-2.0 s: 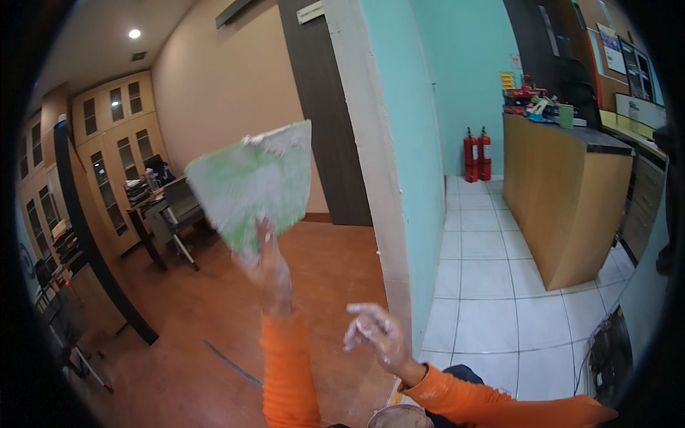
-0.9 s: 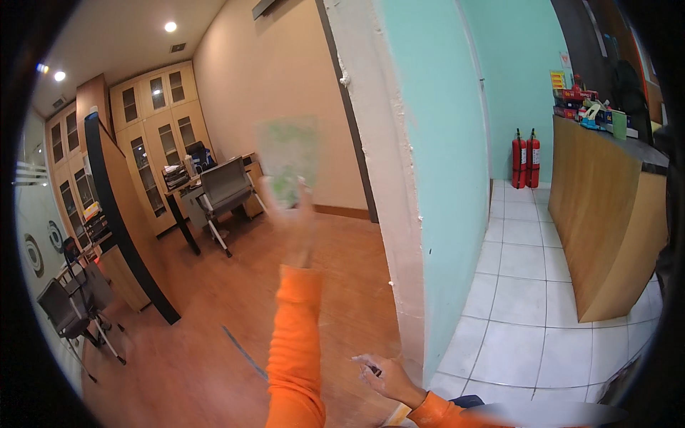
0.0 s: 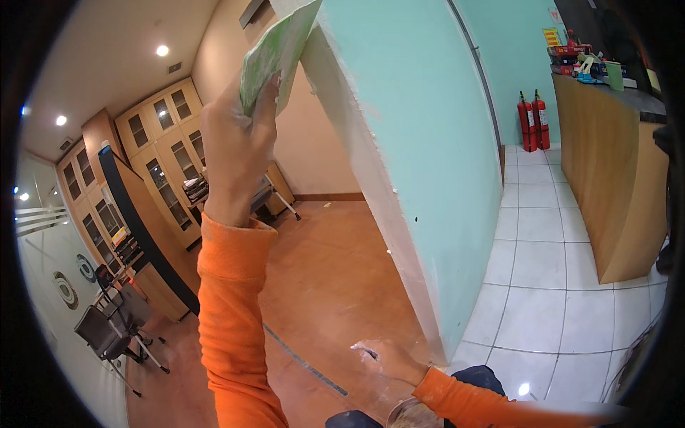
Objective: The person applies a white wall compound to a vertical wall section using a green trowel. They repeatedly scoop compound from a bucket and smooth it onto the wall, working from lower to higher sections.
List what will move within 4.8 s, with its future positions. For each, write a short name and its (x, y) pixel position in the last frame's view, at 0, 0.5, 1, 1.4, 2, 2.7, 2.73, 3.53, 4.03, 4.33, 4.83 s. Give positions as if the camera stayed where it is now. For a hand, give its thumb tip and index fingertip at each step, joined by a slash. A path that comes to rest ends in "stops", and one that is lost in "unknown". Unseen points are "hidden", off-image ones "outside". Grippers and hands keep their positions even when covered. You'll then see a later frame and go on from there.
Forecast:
green flat plastering trowel: (273, 56) (317, 121) (358, 201) (326, 109) (274, 95) (335, 165) (341, 177) (394, 235) (245, 130) (245, 69) (299, 148)
left hand: (274, 82)/(268, 69) (317, 148)/(313, 136) (349, 232)/(340, 194) (316, 138)/(307, 121) (277, 130)/(272, 116) (335, 194)/(333, 176) (339, 209)/(338, 182) (384, 256)/(387, 229) (239, 148)/(225, 138) (239, 84)/(235, 72) (293, 170)/(284, 163)
right hand: (363, 355)/(354, 346) (364, 350)/(356, 344) (366, 351)/(358, 345) (367, 349)/(358, 341) (371, 344)/(362, 335) (368, 346)/(360, 338) (369, 346)/(360, 338) (368, 350)/(364, 343) (372, 348)/(365, 342) (378, 345)/(371, 339) (391, 345)/(382, 339)

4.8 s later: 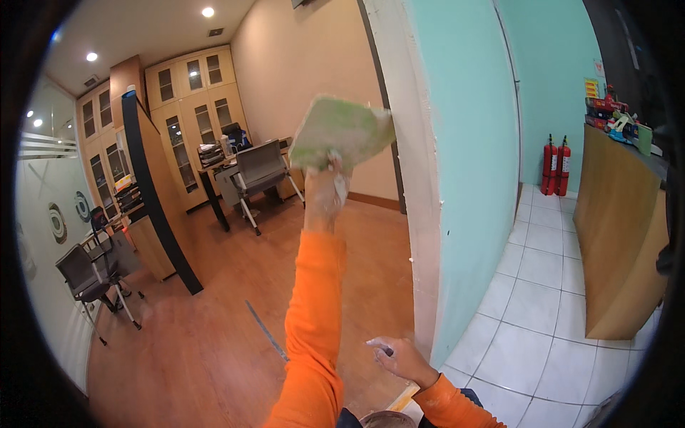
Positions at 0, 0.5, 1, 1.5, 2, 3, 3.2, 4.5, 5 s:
green flat plastering trowel: (339, 133) (372, 274) (319, 332) (405, 350) (540, 59) (501, 302) (502, 329) (433, 321) (441, 295)
left hand: (328, 154)/(319, 144) (363, 282)/(363, 274) (307, 340)/(314, 325) (379, 384)/(385, 374) (378, 381)/(384, 365) (370, 378)/(374, 366) (385, 386)/(390, 374) (410, 324)/(414, 317) (412, 301)/(416, 294)
right hand: (378, 352)/(370, 345) (373, 365)/(368, 355) (355, 372)/(351, 352) (411, 371)/(425, 348) (560, 63)/(557, 34) (509, 312)/(511, 296) (517, 333)/(515, 322) (436, 345)/(436, 339) (444, 322)/(444, 314)

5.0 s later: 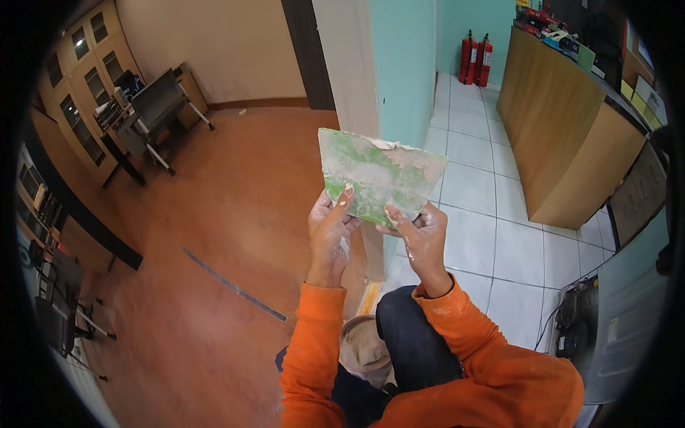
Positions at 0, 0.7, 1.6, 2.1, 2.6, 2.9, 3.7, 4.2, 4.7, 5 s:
green flat plastering trowel: (379, 177) (363, 72) outside hidden (320, 203) (272, 334) (347, 332) (352, 327) (346, 339) (362, 348)
metal putty knife with dark handle: (387, 354) (387, 354) (387, 354) (387, 354) (387, 354) (387, 354) (390, 340) (399, 346) (405, 322) (387, 337)
left hand: (347, 188)/(349, 181) (324, 85)/(328, 82) outside unknown
right hand: (390, 206)/(387, 198) (389, 93)/(381, 89) outside unknown

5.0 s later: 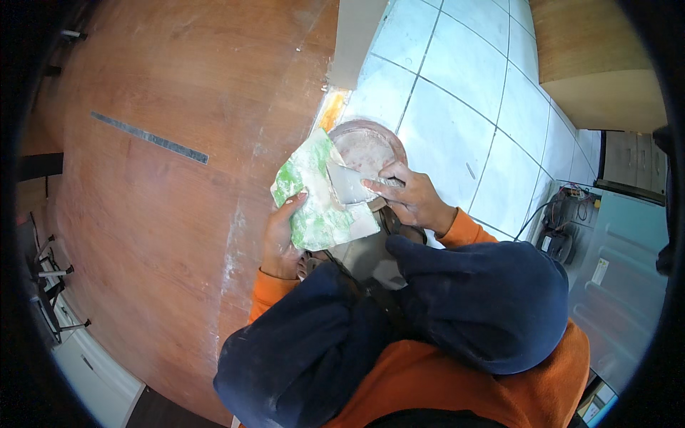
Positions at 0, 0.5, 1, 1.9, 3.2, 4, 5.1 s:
green flat plastering trowel: (319, 198) (321, 194) (301, 188) hidden hidden hidden hidden
metal putty knife with dark handle: (364, 186) (377, 193) (360, 181) hidden (552, 287) stops
left hand: (302, 195)/(310, 182) (306, 196)/(304, 177) (277, 185)/(277, 173) unknown
right hand: (393, 198)/(365, 183) (397, 205)/(375, 182) (382, 189)/(370, 174) unknown

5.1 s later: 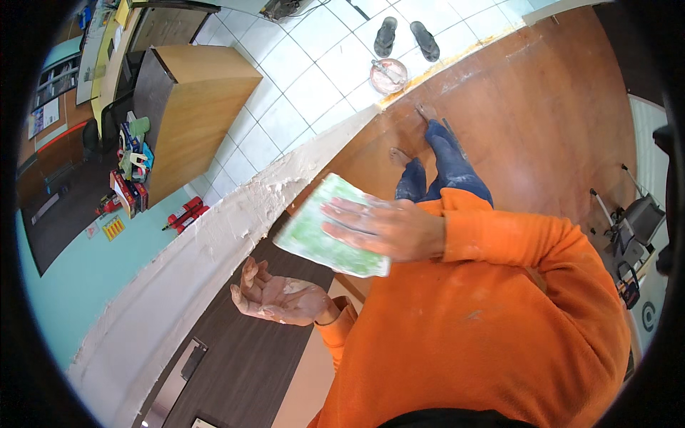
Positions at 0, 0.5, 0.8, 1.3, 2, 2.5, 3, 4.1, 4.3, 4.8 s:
green flat plastering trowel: (332, 227) (315, 153) (280, 208) (317, 170) (326, 179) (232, 315) (243, 263) (185, 416) (206, 327) (326, 149)
left hand: (258, 311)/(230, 281) (276, 295)/(252, 266) (274, 289)/(255, 262) (267, 290)/(253, 264) (269, 286)/(255, 262) (266, 274)/(254, 249) (260, 279)/(252, 252) (254, 275)/(241, 252) (281, 280)/(273, 253) (313, 291)/(302, 266)
right hand: (361, 240)/(328, 216) (322, 159)/(320, 159) (285, 241)/(298, 212) (346, 217)/(307, 141) (344, 196)/(316, 182) (232, 328)/(241, 302) (295, 290)/(231, 235) (291, 400)/outside (288, 325)/(209, 355) (347, 165)/(289, 159)

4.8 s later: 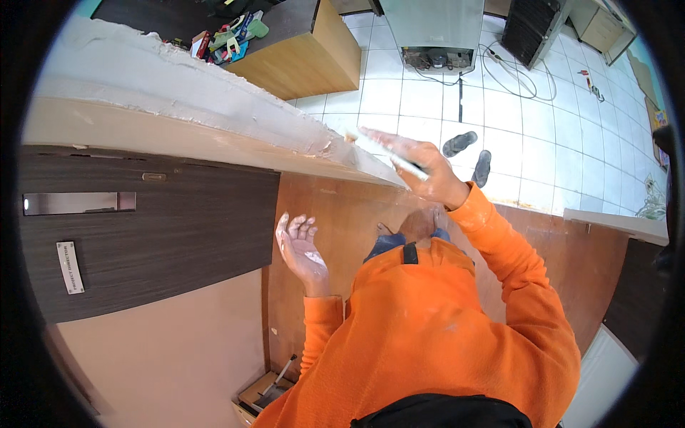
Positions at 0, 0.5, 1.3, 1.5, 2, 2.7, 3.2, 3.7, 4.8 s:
green flat plastering trowel: (387, 154) (283, 155) (354, 166) (331, 105) (300, 136) (317, 140) (282, 103) (368, 142) (275, 129)
left hand: (280, 233)/(286, 214) (284, 220)/(292, 203) (272, 222)/(278, 206) (274, 223)/(279, 205) (266, 226)/(271, 207) (232, 211)/(223, 188) (174, 172)/(157, 159) (161, 133)/(133, 128) (181, 135)/(159, 129)
right hand: (387, 172)/(368, 140) (286, 195)/(267, 147) (373, 193)/(340, 168) (358, 153)/(324, 101) (323, 189)/(285, 127) (325, 198)/(306, 132) (324, 160)/(274, 123) (385, 173)/(356, 143) (317, 157)/(255, 169)

